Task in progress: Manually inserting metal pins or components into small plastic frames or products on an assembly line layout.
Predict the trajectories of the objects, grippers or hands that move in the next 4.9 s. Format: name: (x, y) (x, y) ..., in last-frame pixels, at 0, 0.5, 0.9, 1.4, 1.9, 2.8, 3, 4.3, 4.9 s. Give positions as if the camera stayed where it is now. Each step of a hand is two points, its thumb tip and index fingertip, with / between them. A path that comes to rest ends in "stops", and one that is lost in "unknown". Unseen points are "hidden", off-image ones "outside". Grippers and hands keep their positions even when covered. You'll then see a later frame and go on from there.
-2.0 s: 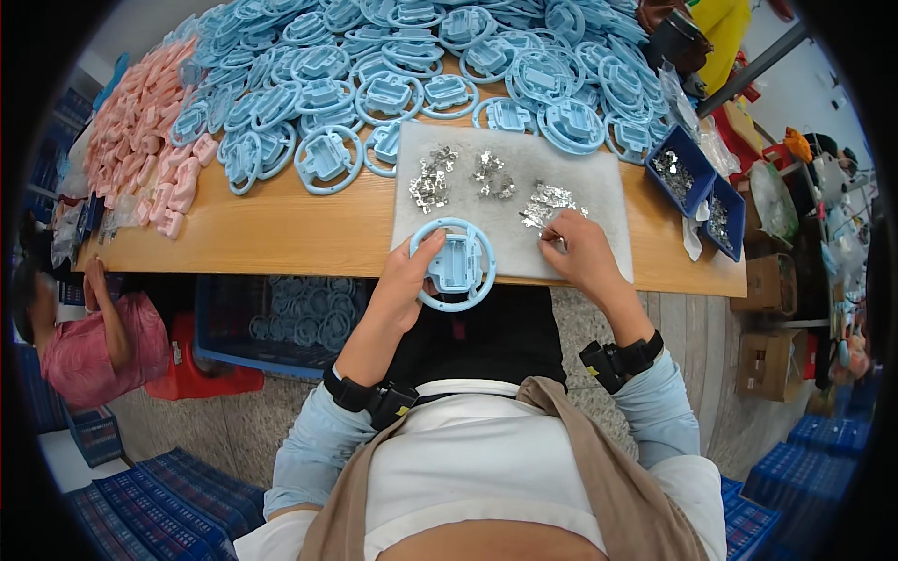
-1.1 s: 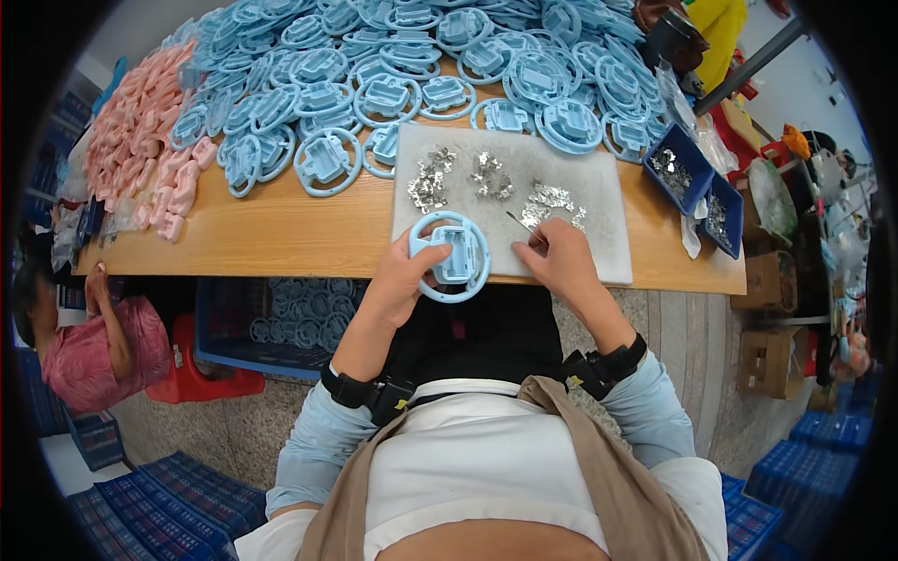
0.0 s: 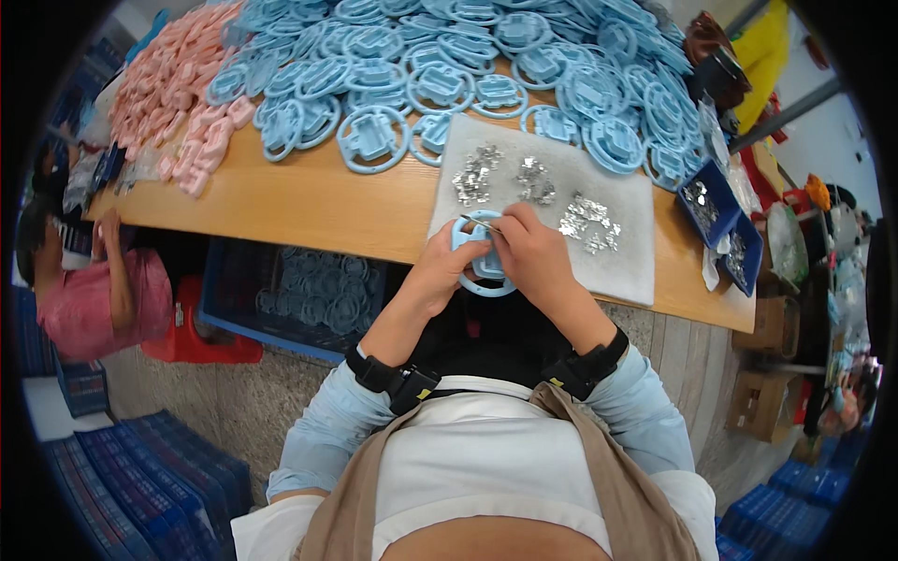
light blue plastic wheel frame: (485, 254) (495, 250) (489, 244) (487, 245) (489, 248) (377, 294) (281, 303) hidden hidden
light blue plastic wheel frame: (373, 137) (373, 137) (373, 137) (373, 137) (373, 137) (373, 137) (373, 137) (384, 233) (410, 251)
thin metal hand tool: (484, 224) hidden hidden hidden hidden (433, 245) (429, 131) (526, 213) (474, 189)
left hand: (486, 242)/(484, 227) (487, 221)/(493, 220) (475, 219)/(480, 216) (471, 222)/(482, 216) (476, 225)/(480, 223) (352, 285)/(361, 272) (267, 307)/(261, 294) (382, 234)/(378, 213) (401, 239)/(402, 231)
right hand: (499, 237)/(497, 229) (510, 249)/(499, 219) (520, 265)/(501, 235) (514, 261)/(496, 232) (506, 264)/(495, 232) (430, 253)/(425, 235) (417, 142)/(416, 120) (537, 226)/(534, 215) (482, 201)/(483, 194)

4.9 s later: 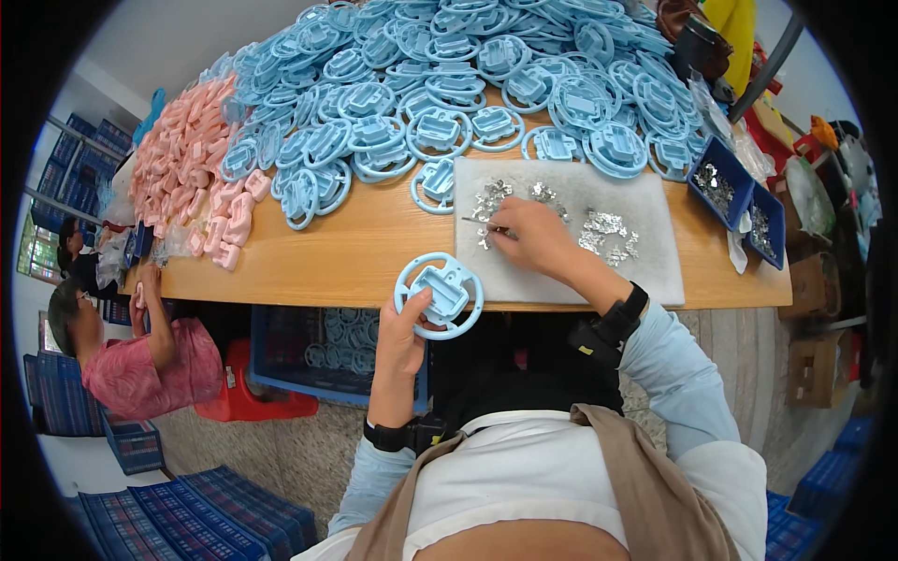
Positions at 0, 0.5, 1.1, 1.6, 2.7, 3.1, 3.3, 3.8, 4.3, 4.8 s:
light blue plastic wheel frame: (439, 296) (482, 295) (496, 308) (485, 295) (510, 275) (503, 267) (487, 270) (484, 274) (498, 303) (458, 289)
thin metal hand tool: (487, 226) (492, 263) (500, 292) (512, 265) (523, 252) hidden hidden hidden (538, 275) (597, 231)
left hand: (426, 289)/(427, 280) (466, 281)/(474, 268) (491, 275)/(501, 274) (485, 261)/(496, 256) (510, 275)/(510, 249) (491, 264)/(492, 244) (479, 266)/(483, 252) (479, 269)/(480, 259) (482, 307)/(489, 290) (444, 291)/(450, 272)
right hand: (497, 236)/(497, 229) (496, 272)/(491, 264) (521, 292)/(508, 282) (514, 283)/(515, 272) (517, 260)/(510, 250) (522, 249)/(511, 220) (526, 281)/(502, 258) (515, 293)/(492, 263) (522, 290)/(509, 264) (591, 236)/(591, 230)

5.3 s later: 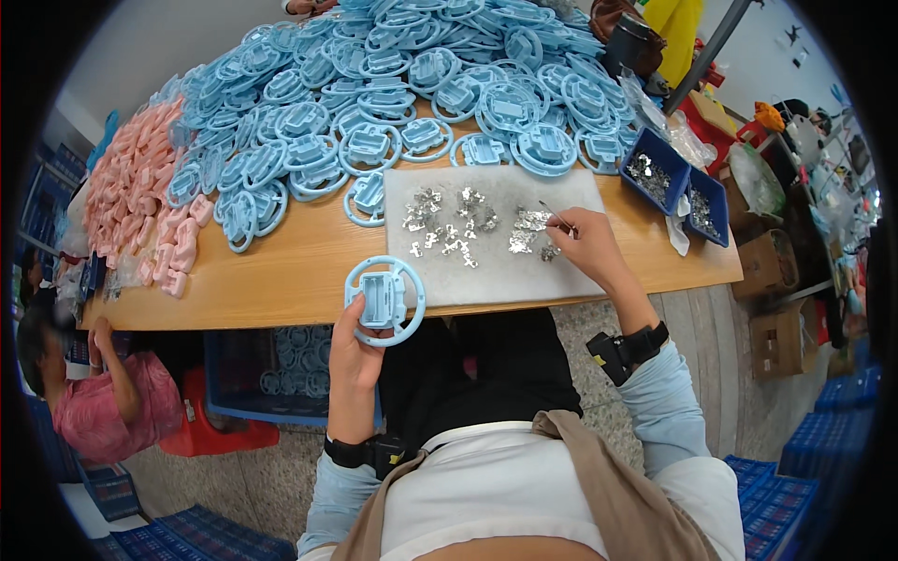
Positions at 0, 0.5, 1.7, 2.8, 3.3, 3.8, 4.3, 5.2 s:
light blue plastic wheel frame: (384, 300) (411, 299) (422, 284) (411, 292) (411, 290) (411, 290) (410, 291) (428, 322)
thin metal hand tool: (557, 219) hidden (512, 245) (411, 260) hidden hidden hidden (472, 288)
left hand: (357, 296)/(365, 285) (398, 295)/(398, 276) (416, 267)/(419, 256) (388, 272)/(400, 263) (387, 270)/(401, 264) (389, 272)/(403, 264) (389, 272)/(402, 265) (400, 301)/(417, 292)
right hand: (554, 232)/(554, 227) (529, 250)/(531, 251) (518, 255)/(524, 254) (411, 269)/(407, 261) (442, 293)/(418, 266) (443, 302)/(415, 274) (441, 303)/(417, 275) (455, 293)/(449, 264)

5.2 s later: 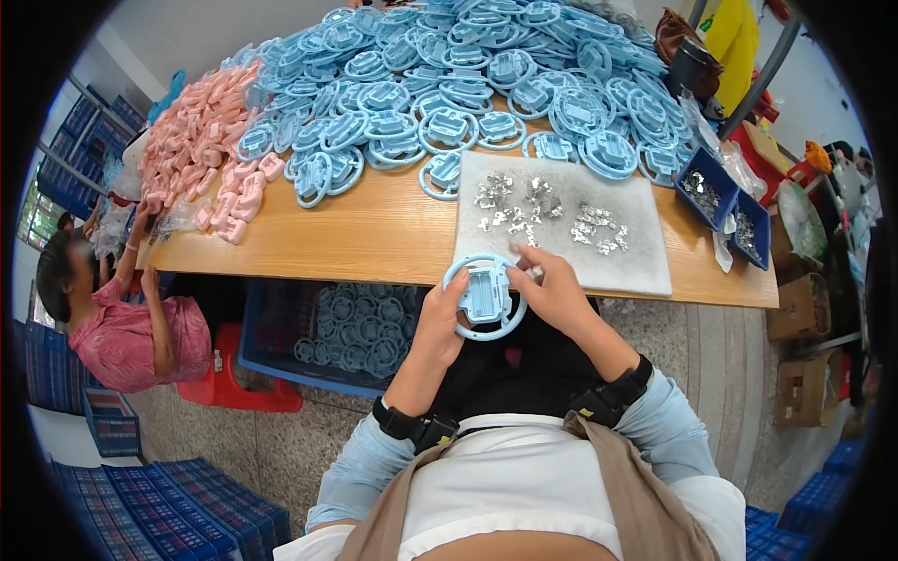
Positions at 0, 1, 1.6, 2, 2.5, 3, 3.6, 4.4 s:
light blue plastic wheel frame: (485, 296) (497, 296) (488, 277) (500, 279) (501, 286) (498, 286) (470, 286) hidden
thin metal hand tool: (532, 269) (530, 267) (599, 228) (516, 251) (517, 261) (506, 293) (514, 240) hidden
left hand: (463, 270)/(478, 266) (480, 267)/(489, 265) (473, 254)/(481, 254) (486, 248)/(494, 252) (493, 256)/(498, 260) (489, 261)/(493, 262) (450, 269)/(466, 271) (326, 219)/(299, 197)
right hand: (515, 271)/(513, 244) (534, 273)/(523, 256) (596, 231)/(597, 228) (524, 258)/(524, 248) (517, 273)/(517, 263) (513, 280)/(512, 263) (477, 272)/(476, 246) (441, 197)/(431, 178)

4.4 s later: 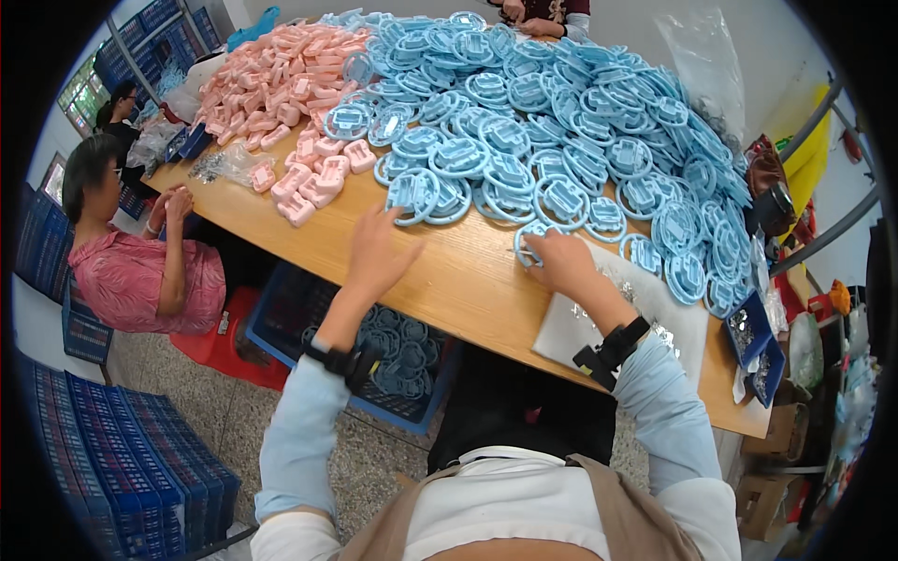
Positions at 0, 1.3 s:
light blue plastic wheel frame: (536, 245) (482, 315)
light blue plastic wheel frame: (411, 195) (422, 213)
left hand: (415, 243)/(393, 208) (430, 240)/(419, 186)
right hand: (535, 265)/(531, 242) (660, 334)/(663, 322)

